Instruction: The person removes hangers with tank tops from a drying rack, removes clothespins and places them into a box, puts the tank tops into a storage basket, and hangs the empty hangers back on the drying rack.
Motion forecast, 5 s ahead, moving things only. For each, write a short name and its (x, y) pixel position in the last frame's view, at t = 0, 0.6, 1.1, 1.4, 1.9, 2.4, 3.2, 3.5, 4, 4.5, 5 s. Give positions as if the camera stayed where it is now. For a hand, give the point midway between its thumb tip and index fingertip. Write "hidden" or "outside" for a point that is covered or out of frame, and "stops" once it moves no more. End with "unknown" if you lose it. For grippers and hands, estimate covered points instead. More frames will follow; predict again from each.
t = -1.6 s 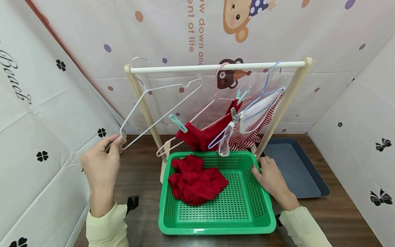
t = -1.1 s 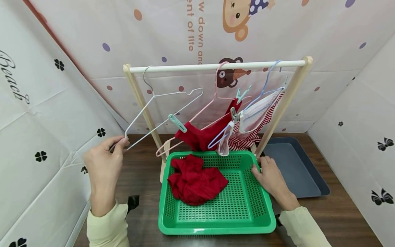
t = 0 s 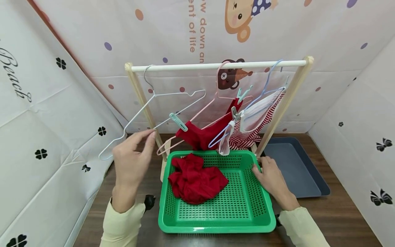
pink wire hanger: (209, 114) (209, 114) (209, 114) (209, 113) (208, 112) (203, 109) (191, 108) (187, 108) (181, 117) (179, 127) (174, 139)
red tank top: (207, 134) (207, 134) (207, 135) (206, 135) (205, 134) (202, 133) (198, 133) (196, 134) (194, 139) (191, 145) (186, 155)
mint green clothespin: (243, 94) (243, 94) (242, 95) (242, 95) (243, 96) (237, 92) (229, 90) (226, 90) (221, 95) (218, 106) (212, 120)
mint green clothespin: (178, 122) (178, 122) (179, 123) (178, 123) (175, 119) (167, 116) (149, 118) (145, 121) (138, 132) (137, 140) (134, 151)
left hand: (154, 132) (178, 140) (178, 138) (178, 137) (174, 133) (166, 130) (150, 132) (146, 135) (140, 145) (137, 154) (134, 164)

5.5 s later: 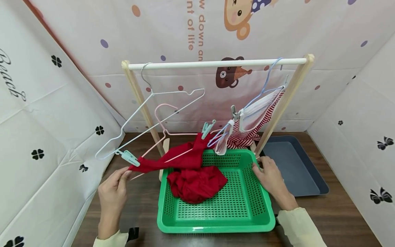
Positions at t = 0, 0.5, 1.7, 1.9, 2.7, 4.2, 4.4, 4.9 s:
pink wire hanger: (169, 148) (167, 155) (163, 163) (162, 165) (183, 162) (210, 158) stops
red tank top: (180, 158) (179, 159) (177, 160) (177, 160) (186, 161) (197, 158) stops
mint green clothespin: (207, 129) (203, 137) (200, 151) (200, 155) (225, 160) (247, 158) stops
mint green clothespin: (128, 158) (126, 163) (121, 169) (120, 170) (143, 162) (171, 154) (172, 155) (173, 157)
left hand: (129, 172) (126, 177) (122, 181) (121, 181) (143, 171) (168, 164) (169, 164) (170, 166)

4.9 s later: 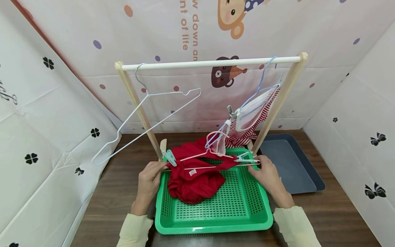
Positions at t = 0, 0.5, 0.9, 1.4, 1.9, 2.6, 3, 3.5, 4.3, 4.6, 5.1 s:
mint green clothespin: (245, 158) (245, 159) (246, 159) (244, 159) (246, 159) (272, 150) (283, 153) (290, 160) (287, 175) stops
right hand: (254, 164) (250, 161) (248, 157) (246, 160) (251, 160) (278, 150) (288, 152) (292, 161) (292, 180) unknown

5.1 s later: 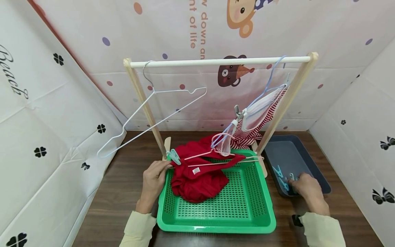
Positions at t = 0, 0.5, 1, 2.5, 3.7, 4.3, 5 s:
red tank top: (197, 156) (197, 156) (197, 156) (197, 156) (197, 156) (195, 154) (200, 146)
right hand: (298, 185) (299, 188) (299, 188) (262, 155) (224, 166) (200, 173) (184, 163)

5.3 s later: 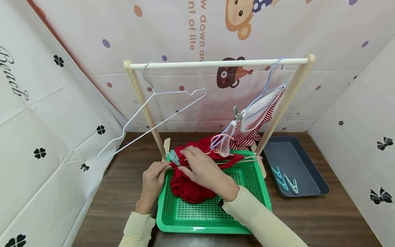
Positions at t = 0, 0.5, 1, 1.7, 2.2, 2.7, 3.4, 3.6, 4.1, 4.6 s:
red tank top: (201, 145) (201, 146) (201, 147) (202, 148) (205, 150) (206, 149) (198, 149) (197, 150) (195, 154) (197, 155)
mint green clothespin: (173, 158) (172, 157) (171, 160) (170, 158) (171, 155) (173, 158) (183, 167) (188, 170) (204, 166) (222, 159)
right hand: (180, 162) (172, 160) (168, 162) (169, 160) (170, 155) (172, 161) (178, 170) (183, 172) (199, 169) (221, 161)

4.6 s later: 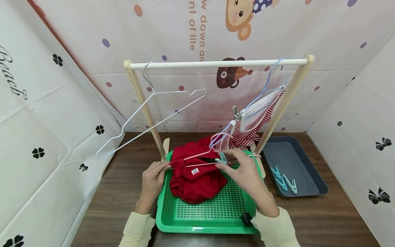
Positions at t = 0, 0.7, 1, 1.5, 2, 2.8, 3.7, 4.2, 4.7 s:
mint green clothespin: (222, 159) (263, 151) (277, 151) (290, 156) (288, 165) (286, 168) stops
right hand: (221, 161) (265, 151) (280, 152) (296, 158) (295, 168) (295, 170) (265, 146) (231, 154) (229, 157)

